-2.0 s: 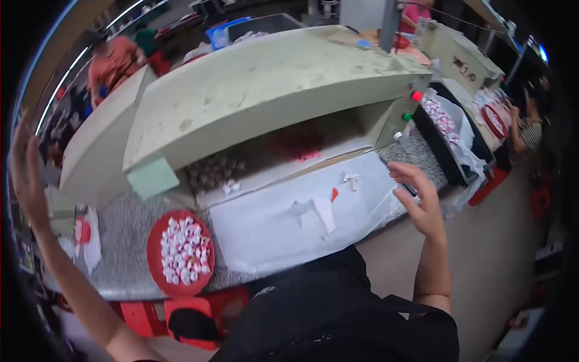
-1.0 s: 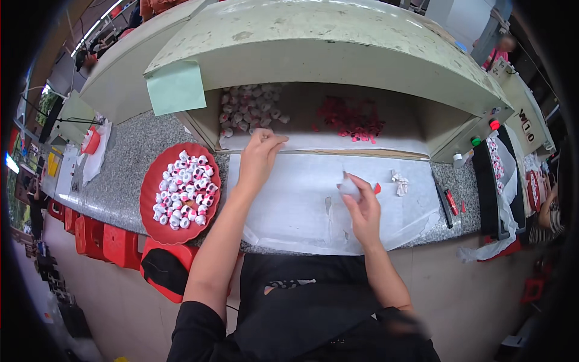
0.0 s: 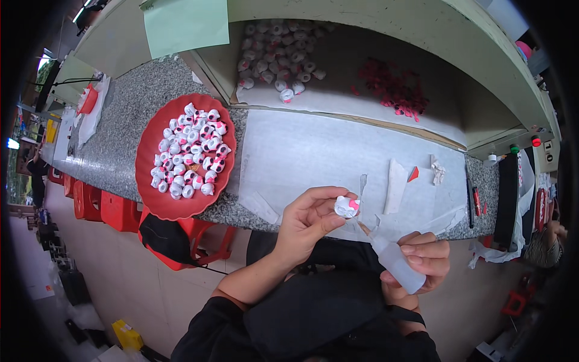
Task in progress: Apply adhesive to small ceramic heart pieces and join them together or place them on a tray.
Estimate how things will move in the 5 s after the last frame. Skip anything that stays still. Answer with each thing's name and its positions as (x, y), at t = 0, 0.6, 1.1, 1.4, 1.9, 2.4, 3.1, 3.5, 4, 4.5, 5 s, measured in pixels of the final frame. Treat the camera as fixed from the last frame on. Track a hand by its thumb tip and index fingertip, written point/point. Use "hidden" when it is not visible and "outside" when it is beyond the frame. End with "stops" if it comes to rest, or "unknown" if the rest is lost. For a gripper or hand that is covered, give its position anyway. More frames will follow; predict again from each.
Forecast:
translucent glue bottle: (396, 262) (398, 264) (395, 263) (393, 262) (394, 256) (392, 105) (400, 138) (402, 199) (404, 220) (391, 226) (386, 225)
white figurine head with pink bow: (346, 206) (348, 207) (352, 208) (353, 211) (351, 208) (321, 183) (330, 185) (352, 200) (350, 204) (350, 211) (355, 220)
tiny pink sunglasses: hidden hidden hidden hidden hidden hidden (371, 144) (362, 189) (355, 215) (350, 218) (356, 226)
left hand: (342, 221)/(343, 191) (343, 222)/(344, 194) (346, 224)/(348, 195) (348, 225)/(352, 199) (346, 223)/(350, 199) (321, 199)/(315, 171) (330, 199)/(327, 174) (349, 214)/(350, 189) (342, 214)/(346, 195) (344, 222)/(346, 204) (345, 231)/(352, 213)
right hand: (371, 280)/(410, 263) (368, 278)/(410, 266) (372, 279)/(412, 264) (369, 276)/(410, 263) (375, 272)/(412, 259) (381, 118)/(386, 103) (379, 141)/(380, 139) (369, 192)/(372, 188) (366, 218)/(370, 213) (359, 223)/(368, 206) (353, 228)/(357, 206)

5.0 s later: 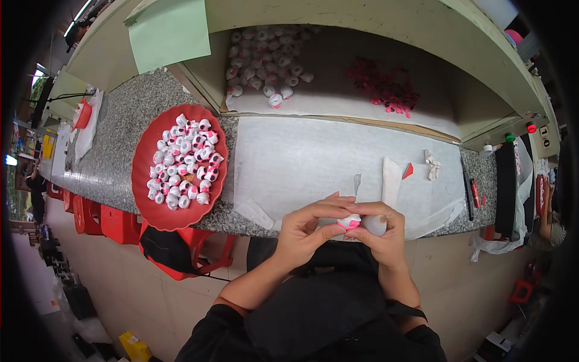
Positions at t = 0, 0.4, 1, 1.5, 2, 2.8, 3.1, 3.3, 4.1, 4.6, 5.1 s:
translucent glue bottle: (375, 224) (378, 228) (375, 230) (374, 226) (365, 232) (394, 201) (419, 213) (424, 228) (387, 268) stops
white figurine head with pink bow: (349, 221) (351, 226) (350, 223) (353, 219) (339, 230) hidden hidden hidden hidden hidden hidden
white figurine head with pink bow: (275, 100) (275, 100) (275, 100) (275, 100) (275, 100) (275, 100) (326, 166) (337, 198) (341, 206) (343, 211) (344, 212)
left hand: (340, 232)/(346, 214) (345, 235)/(346, 223) (341, 232)/(345, 216) (343, 230)/(348, 213) (332, 241)/(336, 225) (279, 105)/(278, 92) (325, 172)/(326, 154) (332, 211)/(333, 190) unknown
right hand: (348, 229)/(350, 207) (349, 237)/(353, 218) (349, 232)/(350, 213) (352, 228)/(354, 209) (341, 238)/(342, 220) (390, 213)/(393, 195) (411, 225)/(422, 205) (419, 236)/(436, 216) (360, 280)/(402, 264) stops

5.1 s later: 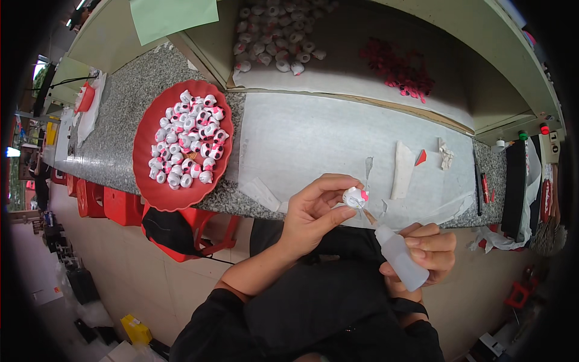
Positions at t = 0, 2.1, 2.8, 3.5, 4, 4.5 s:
translucent glue bottle: (400, 257) (361, 52) (407, 200) (387, 209) (386, 215) (388, 216)
white figurine head with pink bow: (356, 196) (312, 168) (345, 181) (349, 196) (354, 211) (357, 210)
tiny pink sunglasses: hidden hidden (363, 201) (350, 205) (357, 218) (359, 217)
left hand: (350, 213)/(353, 183) (314, 184)/(304, 156) (342, 196)/(340, 170) (344, 210)/(343, 187) (346, 221)/(347, 207) (348, 222)/(351, 206)
right hand: (371, 267)/(416, 255) (355, 59)/(356, 49) (375, 202)/(380, 196) (357, 213)/(365, 187) (353, 225)/(360, 205) (358, 221)/(360, 200)

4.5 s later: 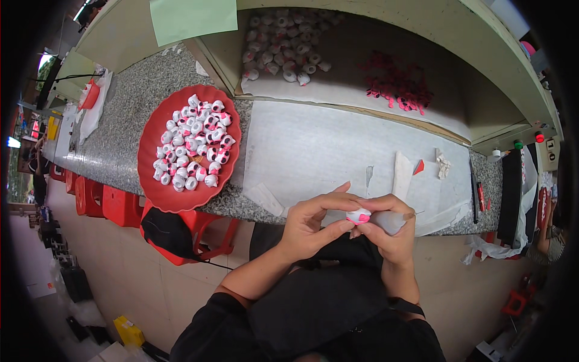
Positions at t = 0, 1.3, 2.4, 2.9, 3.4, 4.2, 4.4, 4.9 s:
translucent glue bottle: (387, 221) (386, 193) (432, 211) (401, 255) (400, 253) (396, 253) (399, 249) (410, 110)
white figurine head with pink bow: (303, 78) (303, 78) (347, 182) (348, 196) (348, 196) (353, 200) (352, 199) (317, 175)
left hand: (350, 226)/(353, 210) (234, 169)/(229, 152) (337, 195)/(340, 180) (344, 212)/(344, 183) (343, 212)/(343, 184) (349, 217)/(354, 192) (347, 215)/(352, 191) (316, 190)/(311, 163)
right hand: (359, 225)/(361, 205) (357, 200)/(362, 160) (430, 223)/(443, 200) (376, 268)/(415, 248) (375, 264)/(414, 248) (369, 265)/(408, 249) (373, 262)/(412, 246) (398, 116)/(401, 102)

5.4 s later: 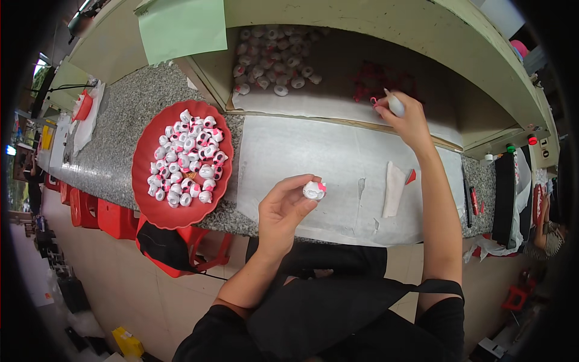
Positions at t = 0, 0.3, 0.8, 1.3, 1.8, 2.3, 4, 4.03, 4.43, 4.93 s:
translucent glue bottle: (395, 105) (385, 189) (389, 219) (379, 227) (378, 236) (377, 229) (407, 249) (404, 253) (389, 262) (390, 260)
white figurine head with pink bow: (315, 190) (345, 201) (342, 207) (339, 216) (347, 232) (346, 224) hidden hidden hidden hidden
tiny pink sunglasses: (374, 101) (352, 197) (347, 223) (340, 224) (349, 238) (347, 230) hidden hidden hidden hidden
left hand: (315, 206)/(309, 178) (341, 215)/(343, 188) (335, 220)/(338, 199) (332, 227)/(336, 207) (337, 240)/(341, 224) (336, 235)/(341, 216) (334, 221)/(330, 191) (334, 223)/(329, 192) (335, 224)/(331, 196) (337, 225)/(333, 197)
right hand: (382, 113)/(384, 105) (361, 195)/(365, 189) (357, 224)/(364, 219) (350, 232)/(361, 209) (347, 243)/(353, 224) (348, 233)/(350, 214) (391, 257)/(423, 239) (382, 264)/(419, 246) (361, 275)/(400, 258) (369, 270)/(406, 256)

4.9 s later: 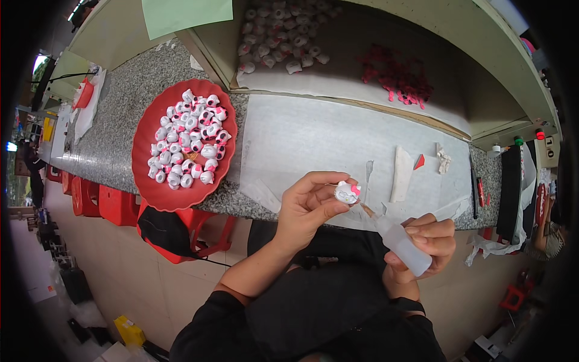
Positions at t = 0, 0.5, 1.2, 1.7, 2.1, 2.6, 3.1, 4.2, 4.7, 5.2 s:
translucent glue bottle: (403, 245) (400, 246) (416, 125) (400, 115) (408, 199) (393, 207) (388, 216) (365, 207) (408, 198) (406, 188)
white figurine head with pink bow: (347, 192) (350, 195) (310, 166) (311, 164) (338, 182) (348, 192) (354, 208) (309, 194) hidden hidden
white figurine head with pink bow: (322, 58) (322, 58) (322, 58) (322, 58) (322, 58) (322, 58) (322, 58) (322, 58) (335, 93) (347, 129)
tiny pink sunglasses: hidden hidden hidden (400, 95) (366, 196) (351, 200) (354, 215) (310, 201) hidden hidden
left hand: (346, 207)/(342, 178) (346, 211)/(349, 184) (313, 183)/(304, 156) (314, 180)/(305, 153) (335, 197)/(332, 170) (345, 207)/(347, 187) (344, 218)/(348, 195) (309, 208)/(303, 185) (328, 54)/(332, 47) (325, 115)/(334, 106)
right hand: (380, 256)/(419, 241) (372, 258)/(412, 243) (409, 132)/(415, 115) (396, 114)/(398, 107) (376, 197)/(382, 192) (358, 205)/(368, 196) (354, 219)/(359, 199) (337, 212)/(335, 179) (402, 208)/(404, 183) (401, 201)/(404, 166)

